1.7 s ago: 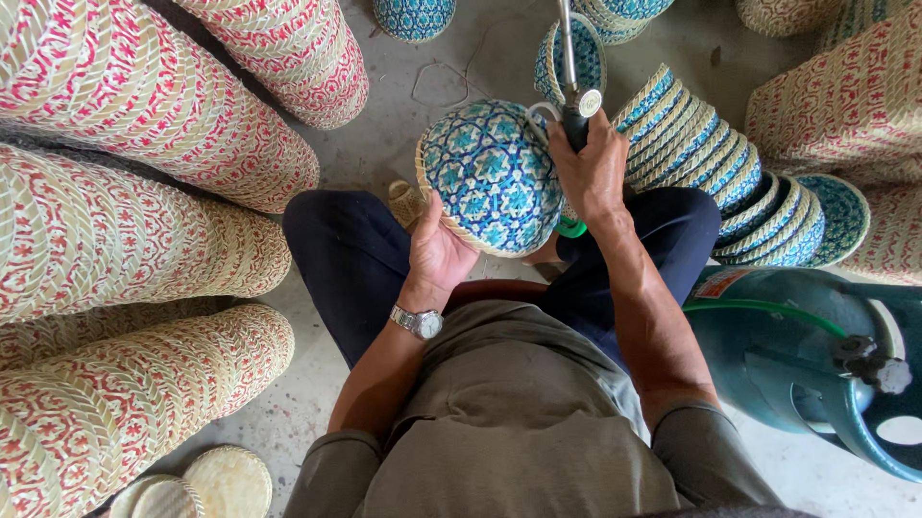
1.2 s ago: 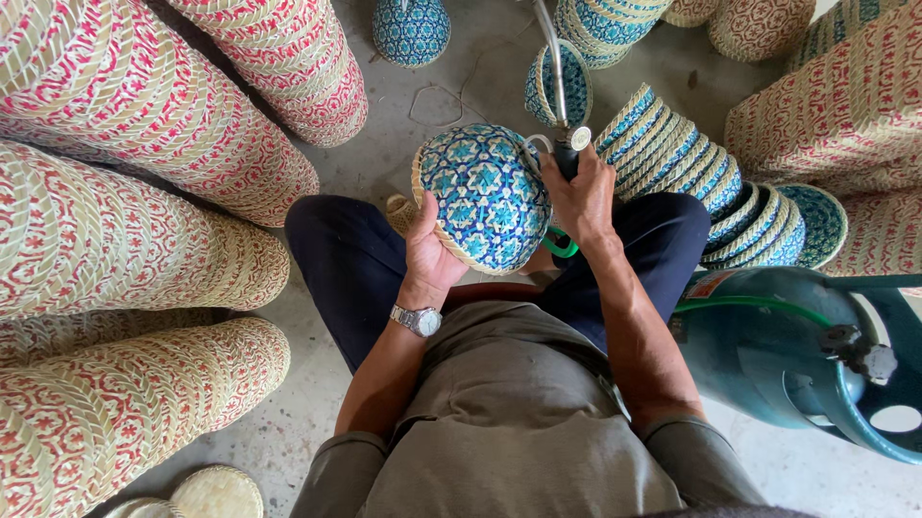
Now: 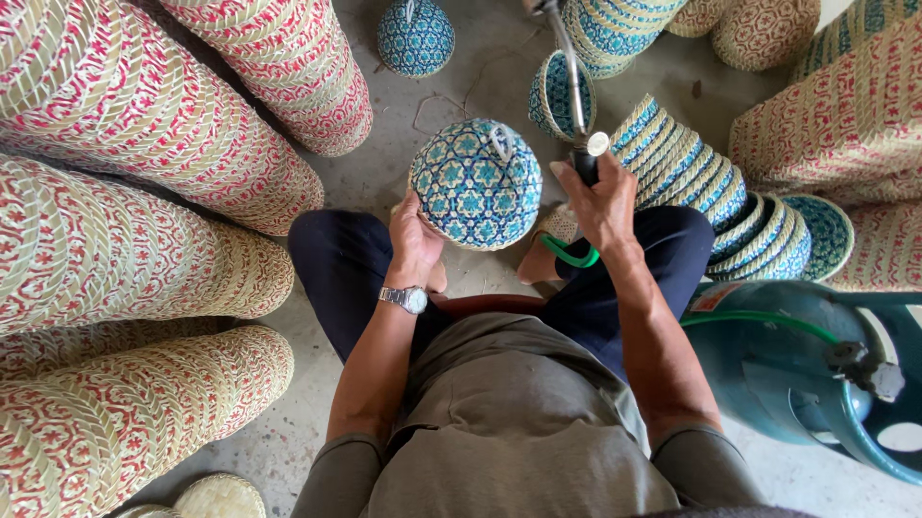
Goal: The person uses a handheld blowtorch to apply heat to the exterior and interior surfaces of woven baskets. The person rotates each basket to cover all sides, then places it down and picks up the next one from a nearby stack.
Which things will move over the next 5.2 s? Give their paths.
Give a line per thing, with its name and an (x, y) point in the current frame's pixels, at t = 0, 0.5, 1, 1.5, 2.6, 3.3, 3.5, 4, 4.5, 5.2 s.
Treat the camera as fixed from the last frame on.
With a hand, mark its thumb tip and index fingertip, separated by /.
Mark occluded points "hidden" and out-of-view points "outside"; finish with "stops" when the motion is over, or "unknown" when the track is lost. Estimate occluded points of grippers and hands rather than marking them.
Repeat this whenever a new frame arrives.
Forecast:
gas blowtorch: (576, 98) (556, 56) (578, 30) (596, 35) (583, 18) (590, 24) (591, 21) (585, 25) (585, 38) (532, 139)
blue woven dome basket: (475, 184) (451, 190) (412, 62) (400, 53) (423, 100) (423, 92) (443, 110) stops
blue woven dome basket: (560, 96) (560, 96) (560, 96) (560, 96) (560, 96) (560, 96) (560, 96) (536, 108) (465, 82) (369, 114)
left hand: (411, 191)/(429, 179) (410, 183)/(420, 176) (373, 78)/(377, 65) (378, 70)/(385, 72) (436, 114)/(400, 101) (432, 70)/(431, 55) (465, 79)/(456, 43) (524, 128)/(520, 133) (447, 97)/(440, 96) (290, 109)/(287, 144)
right hand: (559, 164)/(572, 166) (563, 136)/(577, 146) (581, 113)/(587, 128) (599, 118)/(603, 114) (584, 102)/(588, 102) (588, 101)/(592, 106) (588, 99)/(594, 98) (584, 103)/(592, 115) (597, 98)/(593, 135) (585, 203)/(599, 233)

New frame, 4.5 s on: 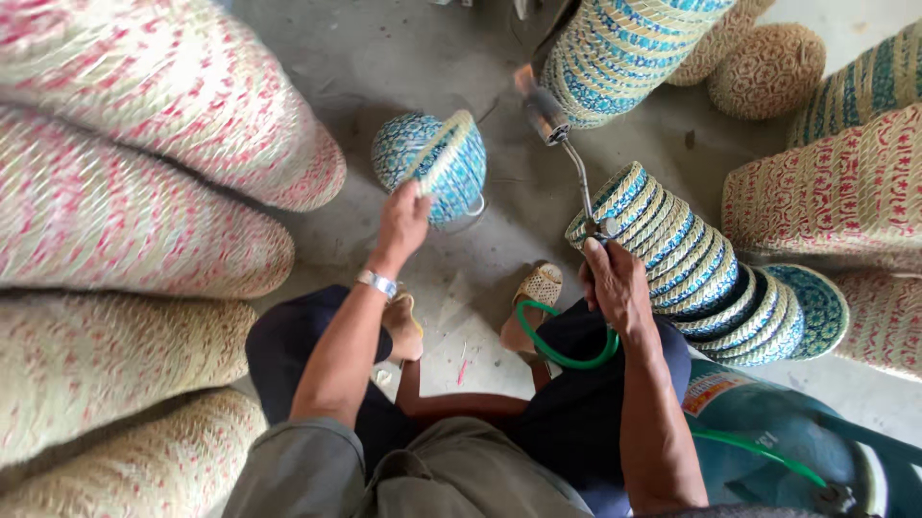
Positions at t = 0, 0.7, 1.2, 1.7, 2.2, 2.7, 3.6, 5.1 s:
gas blowtorch: (579, 170) (516, 319) (528, 347) (522, 349) (536, 336) (507, 359) (509, 366) (493, 359)
blue woven dome basket: (449, 170) (337, 251) (307, 246) (306, 210) (290, 215) (322, 184) (298, 212) (370, 215)
left hand: (429, 196)/(422, 193) (240, 279)/(241, 303) (170, 316)/(209, 260) (196, 278)/(234, 244) (150, 269)/(189, 228) (226, 261)/(266, 221) (179, 285)/(209, 246) (307, 262)/(319, 239)
right hand: (591, 240)/(586, 271) (574, 393)/(589, 417) (589, 430)/(602, 451) (581, 433)/(594, 448) (600, 408)/(614, 428) (572, 433)/(587, 445) (567, 442)/(585, 442) (543, 428)/(576, 423)

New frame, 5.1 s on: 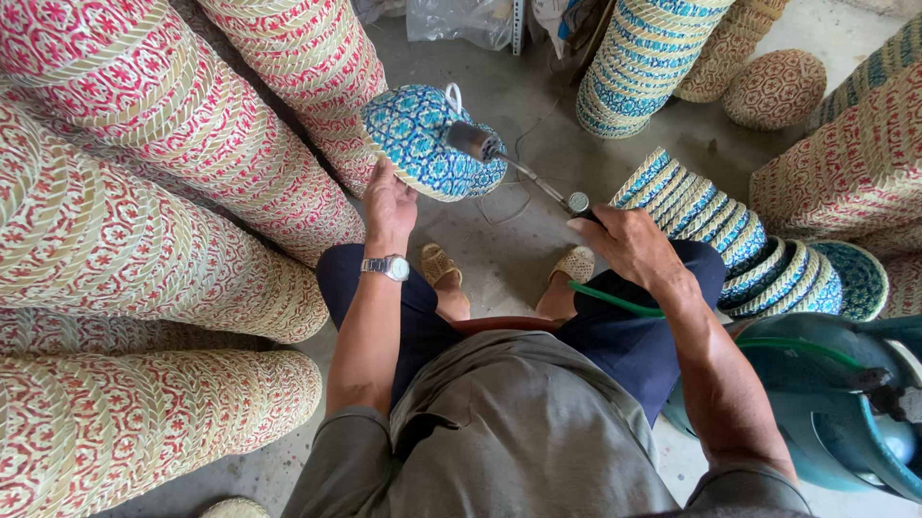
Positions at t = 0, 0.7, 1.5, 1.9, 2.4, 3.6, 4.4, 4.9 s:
gas blowtorch: (530, 176) (557, 174) (538, 170) (553, 133) (520, 118) (522, 170) (507, 203) (477, 217)
blue woven dome basket: (426, 142) (407, 126) (395, 126) (386, 114) (449, 134) (480, 191) (380, 129) (416, 138)
left hand: (381, 162)/(390, 149) (348, 157)/(366, 143) (416, 170)/(413, 169) (413, 193)/(416, 186) (458, 223)/(464, 213) (426, 214)/(431, 206) (385, 204)/(361, 187) (419, 212)/(393, 194)
right hand: (572, 228)/(598, 233) (597, 229)/(611, 246) (594, 219)/(617, 243) (602, 198)/(616, 220) (557, 180)/(578, 191) (566, 235)/(587, 234) (549, 259)/(560, 249) (520, 261)/(535, 258)

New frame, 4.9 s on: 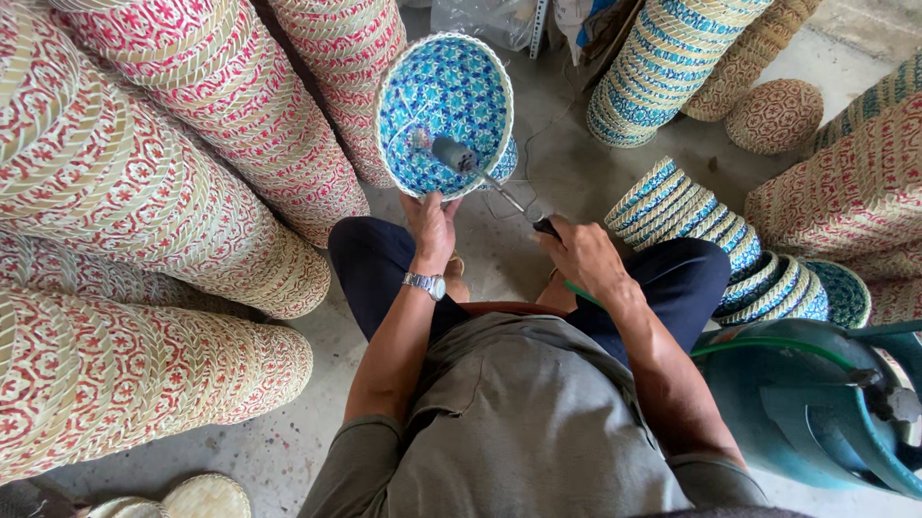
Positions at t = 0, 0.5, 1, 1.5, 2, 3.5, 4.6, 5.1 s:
gas blowtorch: (501, 191) (543, 191) (578, 149) (566, 137) (528, 168) (622, 103) (594, 77) (585, 50)
blue woven dome basket: (444, 117) (407, 109) (434, 112) (471, 128) (508, 139) (540, 176) (442, 114) (468, 99)
left hand: (440, 189)/(415, 170) (415, 186)/(381, 164) (408, 176)/(397, 158) (424, 172)/(426, 160) (448, 165)/(453, 161) (508, 209)/(483, 162) (393, 144)/(413, 131) (427, 123)/(440, 112)
right hand: (541, 237)/(554, 236) (579, 247)/(590, 242) (607, 213)/(624, 229) (592, 198)/(616, 206) (572, 221)/(582, 217) (603, 173)/(614, 184) (615, 127)/(619, 155) (601, 99)/(601, 124)

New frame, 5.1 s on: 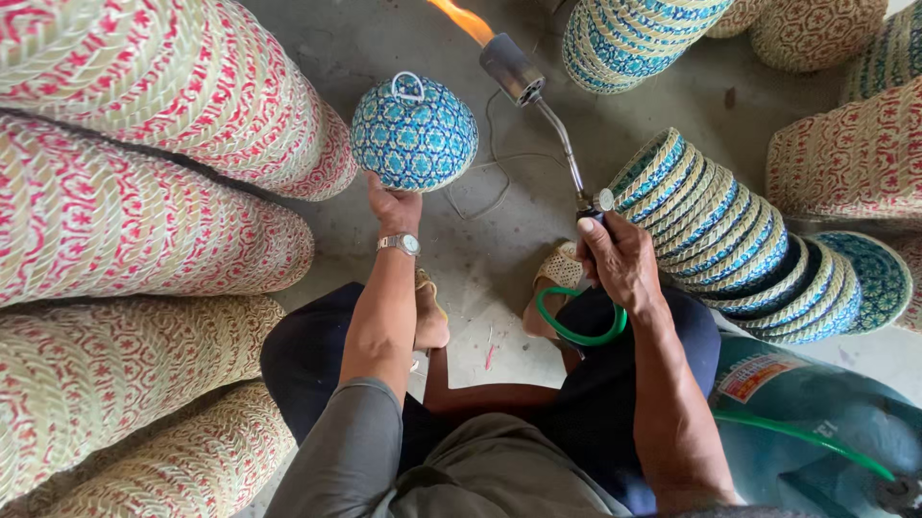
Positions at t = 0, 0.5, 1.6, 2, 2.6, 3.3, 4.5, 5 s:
gas blowtorch: (559, 132) (553, 114) (549, 121) (577, 118) (606, 118) (633, 179) (475, 381) (483, 403)
blue woven dome basket: (413, 134) (407, 116) (443, 147) stops
blue woven dome basket: (644, 173) (644, 173) (644, 173) (597, 191) (535, 193) (505, 272) (263, 228) (236, 207)
stack of nested blue baskets: (710, 223) (710, 223) (710, 223) (675, 228) (666, 219) (645, 237) stops
left hand: (367, 169)/(382, 148) (368, 148)/(382, 130) (598, 197)/(586, 163) (621, 216)/(611, 202) (566, 211)/(571, 217) (489, 321)/(482, 306) (102, 359)/(136, 317) (102, 341)/(120, 299)
right hand: (584, 220)/(585, 246) (581, 207)/(585, 232) (572, 224)/(583, 225) (592, 222)/(600, 216) (609, 226)/(616, 212) (630, 260)/(627, 281) (560, 477)/(581, 487) (556, 478)/(573, 486)

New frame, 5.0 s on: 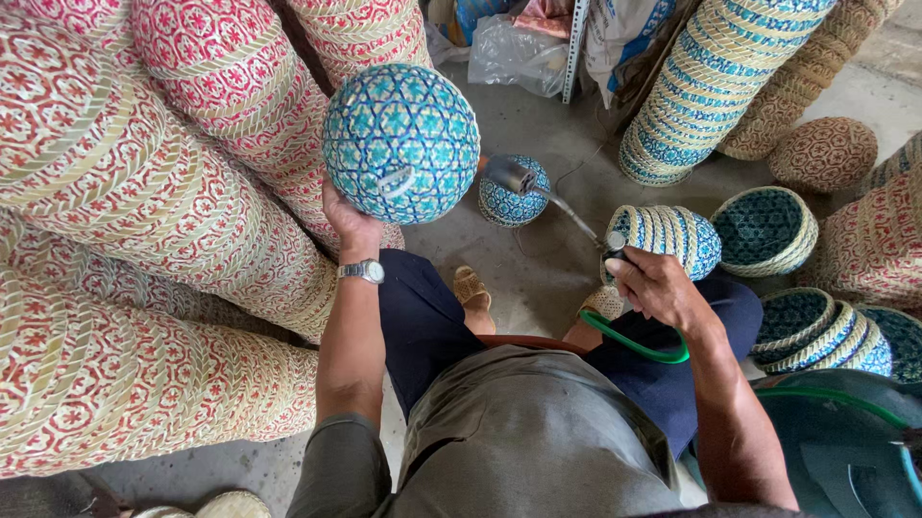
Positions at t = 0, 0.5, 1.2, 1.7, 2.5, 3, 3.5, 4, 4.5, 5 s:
gas blowtorch: (568, 211) (579, 182) (571, 184) (575, 222) (549, 185) (561, 231) (584, 216) (551, 194) (572, 163) (573, 161)
blue woven dome basket: (401, 144) (410, 161) (428, 167) (418, 145) (460, 162) (425, 160) (423, 159) (407, 147) (420, 143) (456, 162)
left hand: (324, 173)/(344, 151) (321, 134)/(332, 151) (372, 137)/(372, 170) (340, 145)/(365, 129) (421, 172)/(436, 170) (370, 176)/(385, 160) (374, 168)/(388, 159) (436, 195)/(435, 184) (439, 222)/(449, 211) (471, 244)/(476, 231)
right hand: (612, 265)/(621, 288) (631, 239)/(638, 270) (617, 236)/(632, 263) (617, 261)/(629, 291) (597, 239)/(611, 260) (605, 272)/(619, 298) (622, 257)/(629, 284) (600, 247)/(617, 264) (615, 220)/(626, 240) (597, 221)/(611, 224)

